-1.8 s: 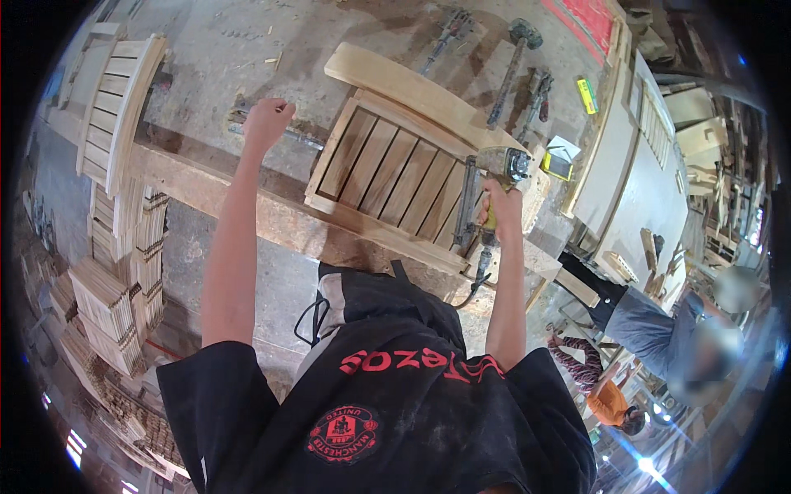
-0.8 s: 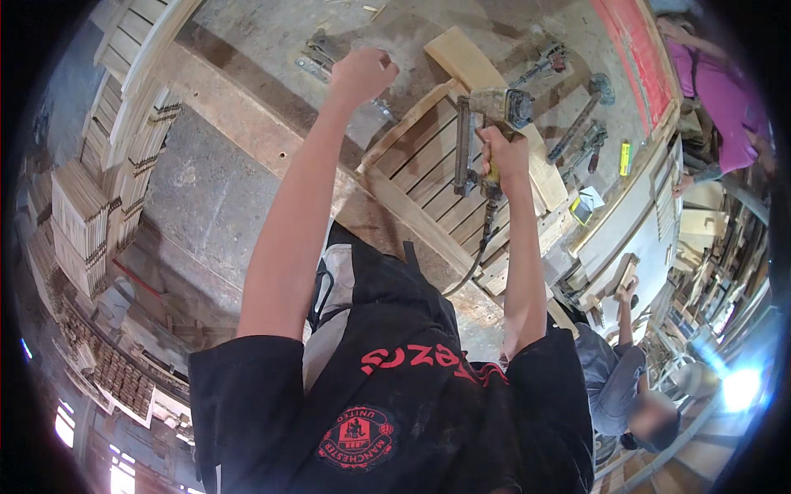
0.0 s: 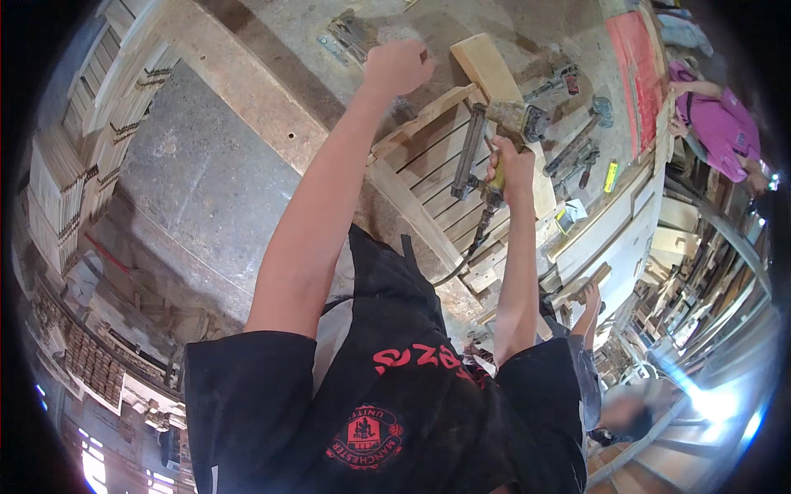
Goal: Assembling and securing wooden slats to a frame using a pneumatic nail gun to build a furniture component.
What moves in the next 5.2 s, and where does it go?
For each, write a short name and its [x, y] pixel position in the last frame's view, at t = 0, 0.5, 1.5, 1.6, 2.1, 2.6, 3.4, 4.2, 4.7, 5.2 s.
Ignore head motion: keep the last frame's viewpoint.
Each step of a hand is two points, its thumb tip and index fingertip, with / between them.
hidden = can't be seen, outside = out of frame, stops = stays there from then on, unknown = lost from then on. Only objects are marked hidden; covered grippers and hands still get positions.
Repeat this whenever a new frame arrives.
pneumatic nail gun: [498, 138] [408, 205] [417, 236] [418, 234] [429, 249] [449, 273] [461, 291] [487, 298] [499, 287] [507, 289]
red-handled toggle clamp: [352, 44] [357, 53] [352, 54] [353, 49] [362, 49] [370, 59] [369, 64] [362, 55] [376, 57] [359, 24]
left hand: [430, 65]/[420, 62] [433, 63]/[428, 67] [423, 57]/[407, 55] [427, 55]/[410, 57] [419, 48]/[407, 55] [411, 42]/[403, 50] [406, 40]/[401, 47] [416, 48]/[408, 47] [388, 83]/[373, 77] [523, 63]/[524, 86]
right hand: [496, 139]/[492, 145] [409, 233]/[420, 214] [418, 264]/[432, 242] [417, 260]/[432, 239] [426, 270]/[441, 248] [444, 294]/[459, 271] [457, 310]/[469, 288] [474, 300]/[473, 306] [514, 286]/[502, 290] [568, 198]/[556, 197]

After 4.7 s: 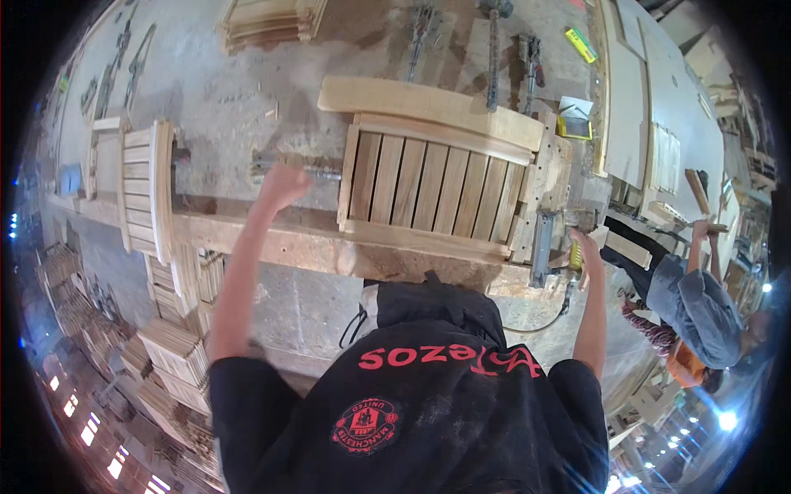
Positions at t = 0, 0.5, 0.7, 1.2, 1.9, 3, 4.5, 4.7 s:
slatted wooden panel: [433, 188] [433, 188] [433, 188] [433, 188] [433, 191] [222, 160] [140, 195] [139, 191]
red-handled toggle clamp: [287, 165] [255, 169] stops
left hand: [307, 173]/[300, 177] [379, 58]/[402, 70] outside [325, 186]/[319, 188] [339, 203]/[327, 199] [167, 197]/[181, 186] [179, 260]/[169, 259] [178, 259]/[167, 259]
right hand: [580, 231]/[573, 243] [541, 109]/[535, 118] [545, 86]/[536, 100] unknown

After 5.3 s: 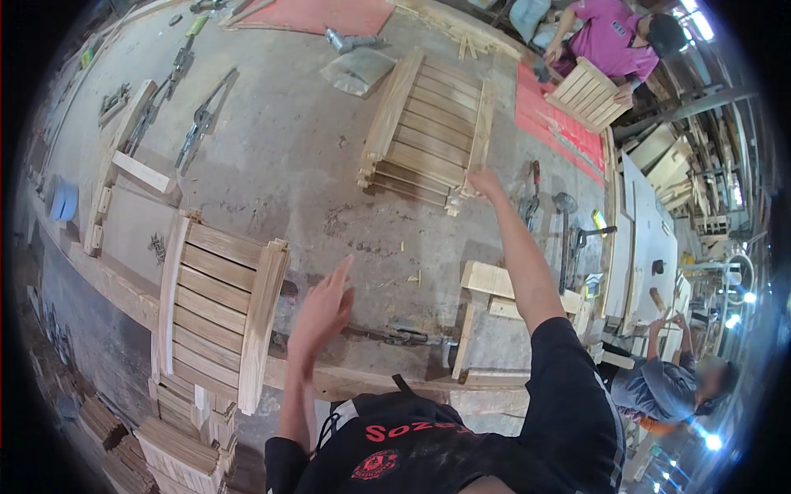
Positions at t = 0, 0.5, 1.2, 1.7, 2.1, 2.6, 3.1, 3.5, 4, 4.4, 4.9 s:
slatted wooden panel: [433, 123] [431, 187] [485, 355] [494, 344] [494, 335] [513, 341] stops
red-handled toggle clamp: [398, 333] [398, 333] [398, 333] [398, 333] [398, 333] [398, 333] [398, 333] [398, 333] [367, 323] [441, 344] [440, 342]
left hand: [346, 294]/[343, 264] [406, 276]/[407, 261] [495, 397]/[483, 377] [487, 340]/[479, 331] [470, 328]/[451, 321] [459, 349]/[447, 339] [452, 350]/[446, 342] [423, 334]/[414, 330] [267, 327]/[287, 315] [422, 334]/[419, 341] [431, 342]/[423, 347]
right hand: [460, 170]/[468, 171] [481, 261]/[471, 256] [537, 385]/[542, 370] [530, 377]/[531, 375] [526, 368]/[526, 368] stops

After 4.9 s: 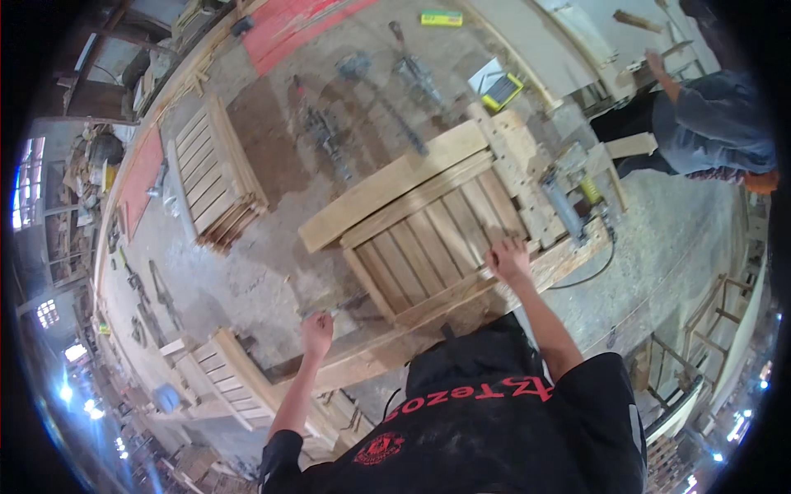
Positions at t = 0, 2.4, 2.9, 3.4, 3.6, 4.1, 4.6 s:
red-handled toggle clamp: [331, 311] [313, 302] [300, 324] [308, 303] [308, 305] [317, 320] [324, 311]
red-handled toggle clamp: [321, 130] [321, 130] [326, 138] [331, 146] [333, 149] [330, 136] [330, 136]
left hand: [329, 313]/[329, 320] [342, 311]/[341, 321] [332, 314]/[334, 324] [330, 308]/[335, 319] [330, 303]/[335, 314] [322, 289]/[329, 296] [318, 292]/[326, 299]
right hand: [493, 254]/[500, 252] [329, 63]/[332, 67] unknown

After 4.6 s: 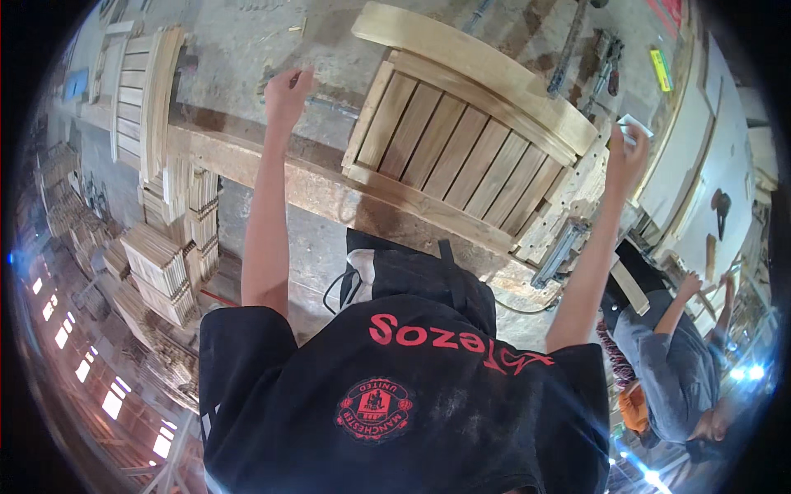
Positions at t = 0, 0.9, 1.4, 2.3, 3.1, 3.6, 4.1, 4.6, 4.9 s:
red-handled toggle clamp: [297, 94] [309, 94] [306, 92] [305, 86] [305, 86] [310, 81] [287, 94] [286, 97] [299, 91]
red-handled toggle clamp: [607, 68] [601, 92] [597, 107] [621, 67] [636, 61] [630, 53] [636, 36] [639, 51] [627, 58]
left hand: [311, 70]/[308, 83] [298, 79]/[296, 94] [289, 86]/[288, 95] [593, 126]/[575, 113] [322, 67]/[320, 68] [300, 75]/[298, 75] [269, 101]/[276, 115] [289, 112]/[290, 119] [319, 113]/[306, 116]
right hand: [617, 125]/[626, 126] [604, 75]/[609, 74] [604, 60]/[606, 75] [657, 2]/outside [626, 56]/[624, 64] [645, 38]/[640, 47] [636, 58]/[632, 73] [610, 75]/[607, 86] [602, 65]/[602, 75]

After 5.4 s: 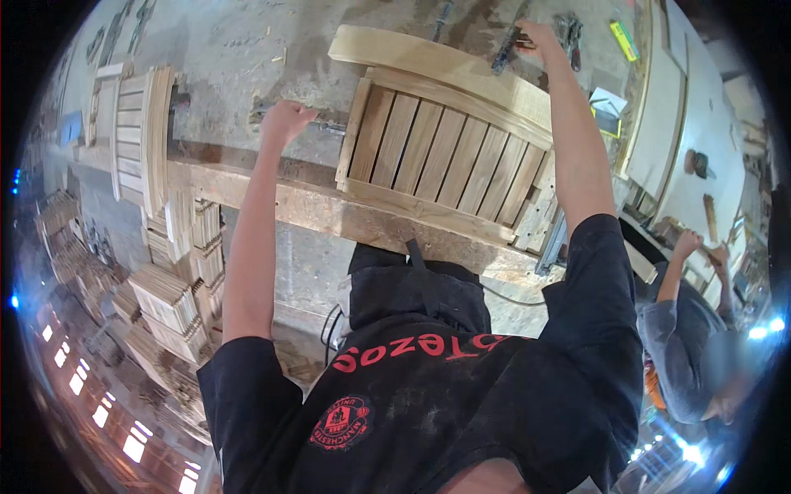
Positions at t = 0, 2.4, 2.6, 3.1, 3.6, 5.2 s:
long-handled hammer: [509, 40] [578, 85] [528, 91] [501, 83] [519, 48] [524, 60]
red-handled toggle clamp: [287, 117] [294, 102] [301, 114] [297, 109] [292, 113] [304, 106]
left hand: [316, 113]/[305, 121] [327, 78]/[325, 80] [324, 98]/[320, 101] [313, 96]/[312, 96] [310, 94]/[308, 93] [292, 117]/[286, 118]
right hand: [519, 21]/[523, 26] [566, 133]/[568, 132] [513, 127]/[523, 117] [477, 116]/[481, 119] [513, 84]/[524, 81] [491, 194]/[493, 197]

